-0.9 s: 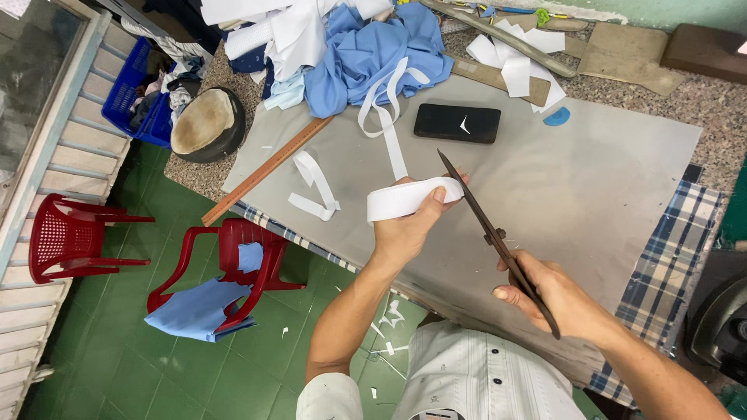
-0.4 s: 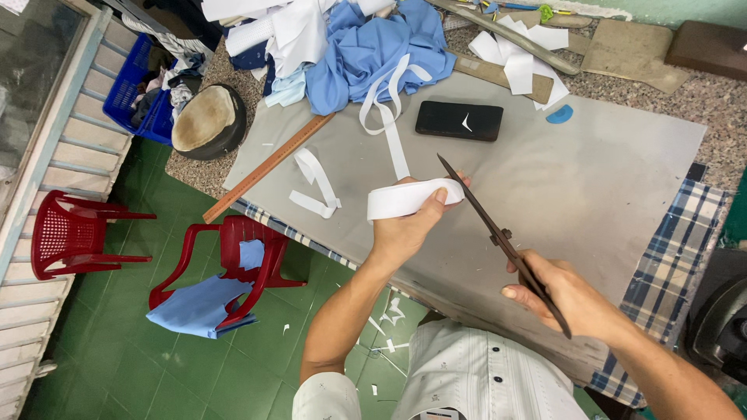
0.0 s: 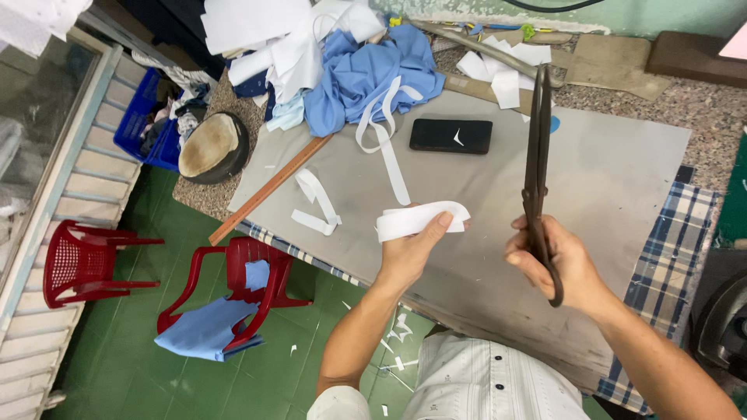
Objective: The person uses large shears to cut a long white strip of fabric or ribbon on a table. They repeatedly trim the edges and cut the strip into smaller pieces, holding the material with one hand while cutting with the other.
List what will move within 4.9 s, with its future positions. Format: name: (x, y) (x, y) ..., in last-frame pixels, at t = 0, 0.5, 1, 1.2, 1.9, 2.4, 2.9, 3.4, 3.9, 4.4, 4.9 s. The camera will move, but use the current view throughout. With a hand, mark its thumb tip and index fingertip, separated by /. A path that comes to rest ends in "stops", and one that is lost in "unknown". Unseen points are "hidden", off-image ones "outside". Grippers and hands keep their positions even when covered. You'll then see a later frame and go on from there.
large dark metal shears: (535, 192) (538, 171) (510, 209) (480, 239) (477, 240) (478, 241) (478, 240) (479, 241) (479, 240) (479, 241) (497, 197)
white fabric strip: (417, 218) (431, 232) (405, 223) (406, 208) (403, 210) (404, 211) (404, 212) (403, 211) (403, 212) (402, 211) (413, 144)
left hand: (460, 211)/(448, 223) (474, 244)/(457, 234) (442, 216)/(443, 199) (435, 202)/(439, 181) (431, 204)/(426, 203) (433, 203)/(433, 200) (433, 203)/(436, 199) (434, 203)/(438, 198) (435, 202)/(437, 200) (433, 202)/(429, 201) (430, 144)/(422, 142)
right hand: (511, 258)/(514, 232) (488, 241)/(505, 205) (496, 273)/(492, 235) (484, 309)/(468, 262) (476, 304)/(476, 275) (476, 300)/(480, 277) (476, 300)/(481, 275) (478, 298)/(482, 275) (480, 295)/(483, 275) (480, 299)/(483, 281) (491, 247)/(503, 230)

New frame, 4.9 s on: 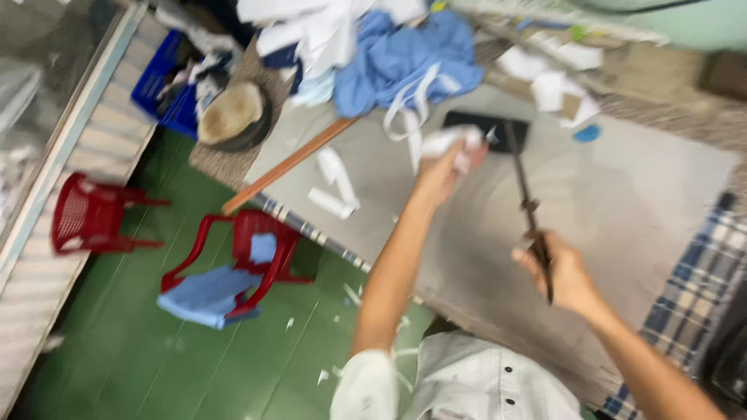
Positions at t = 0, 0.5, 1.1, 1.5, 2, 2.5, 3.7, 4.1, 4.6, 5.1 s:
large dark metal shears: (529, 207) (550, 209) (650, 203) (732, 221) (661, 237) (639, 236) (528, 272) (523, 265) (521, 255) (554, 237)
white fabric strip: (447, 141) (436, 129) stops
white fabric strip: (340, 184) (344, 176) (585, 294) (583, 247) (559, 273) (553, 270) (516, 222) (502, 215) (493, 221) (485, 204)
left hand: (468, 143)/(457, 140) (360, 219)/(351, 206) (526, 300)/(512, 294) (442, 220)/(437, 203) (521, 247)/(547, 225) (528, 253)/(523, 254) (496, 209)/(493, 208) (490, 203)/(487, 202) (486, 207)/(482, 206) (480, 191)/(479, 193)
right hand: (515, 257)/(530, 241) (525, 244)/(546, 237) (576, 242)/(600, 229) (626, 238)/(665, 237) (570, 271)/(602, 260) (568, 284)/(594, 258) (523, 329)/(515, 300) (517, 317)/(513, 299) (512, 308)/(513, 283) (525, 284)/(540, 260)

